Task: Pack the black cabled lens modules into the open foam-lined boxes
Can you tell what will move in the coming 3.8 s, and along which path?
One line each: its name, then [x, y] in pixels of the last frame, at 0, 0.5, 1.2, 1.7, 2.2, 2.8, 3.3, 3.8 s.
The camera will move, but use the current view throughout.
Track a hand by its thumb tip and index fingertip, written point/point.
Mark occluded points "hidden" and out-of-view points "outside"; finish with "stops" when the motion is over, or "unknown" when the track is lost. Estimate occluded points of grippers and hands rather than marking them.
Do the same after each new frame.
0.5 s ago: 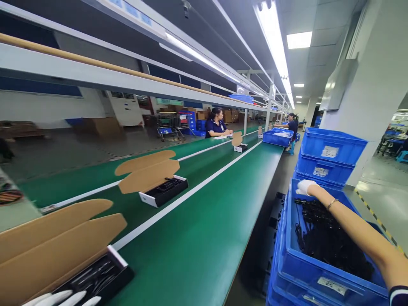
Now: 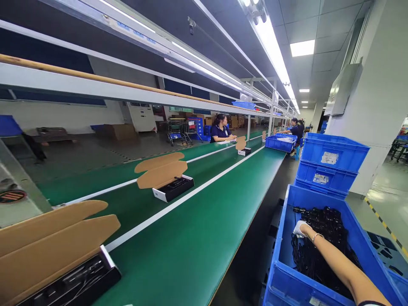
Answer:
black lens with orange label: [5, 200] [5, 200] [10, 203] outside outside hidden hidden hidden

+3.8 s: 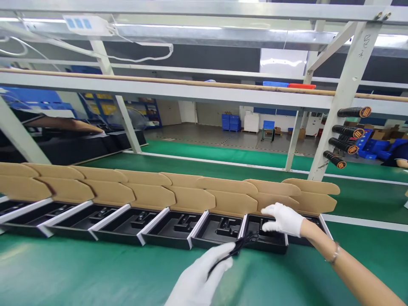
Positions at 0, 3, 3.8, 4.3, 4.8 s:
black cabled module: [261, 231] [333, 228] stops
black cabled module: hidden hidden outside [269, 242] [273, 249]
black lens with orange label: hidden hidden hidden [313, 156] [279, 253]

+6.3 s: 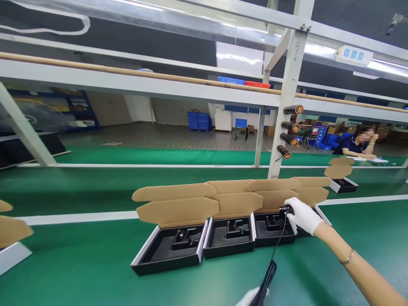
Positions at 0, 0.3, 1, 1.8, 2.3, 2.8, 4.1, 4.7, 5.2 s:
black cabled module: [288, 210] [280, 223] [282, 218] [279, 221] stops
black cabled module: hidden hidden hidden hidden hidden outside hidden [256, 249] [268, 292]
black lens with orange label: [282, 210] [278, 219] hidden hidden hidden hidden hidden hidden hidden
black lens with orange label: hidden hidden hidden hidden hidden hidden [285, 157] [286, 197] [280, 285]
right hand: [291, 212]/[285, 205] [278, 219]/[281, 220] [282, 219]/[277, 212] outside outside unknown

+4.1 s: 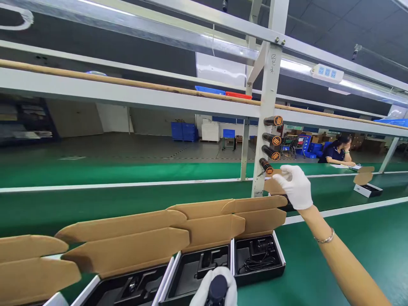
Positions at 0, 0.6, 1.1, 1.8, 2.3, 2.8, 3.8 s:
black cabled module: hidden [240, 280] outside outside [241, 235] outside [221, 251]
black lens with orange label: [270, 171] [268, 225] outside outside [225, 244] hidden hidden
right hand: [275, 174]/[280, 166] [264, 229]/[266, 225] outside outside [233, 249]/[231, 238] outside/[168, 294] [216, 259]/[211, 255]

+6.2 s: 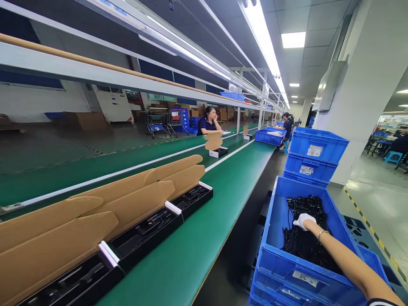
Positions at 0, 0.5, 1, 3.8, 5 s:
black cabled module: [300, 228] [305, 228] [288, 190] outside [120, 244]
right hand: [296, 220]/[301, 221] [299, 224]/[302, 223] [294, 196]/[295, 202] unknown

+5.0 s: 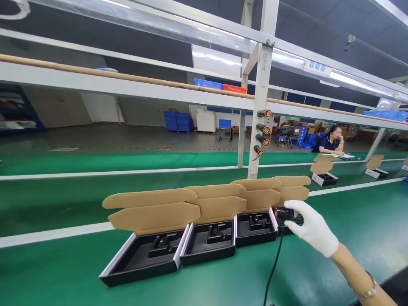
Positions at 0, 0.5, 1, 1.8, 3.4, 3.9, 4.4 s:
black cabled module: [288, 215] [260, 217] [263, 209] [261, 225] [295, 210] stops
black lens with orange label: [279, 213] [256, 217] hidden hidden hidden hidden hidden
right hand: [287, 221]/[283, 208] [261, 221]/[265, 220] [258, 212]/[261, 209] [263, 227]/[267, 225] outside outside outside

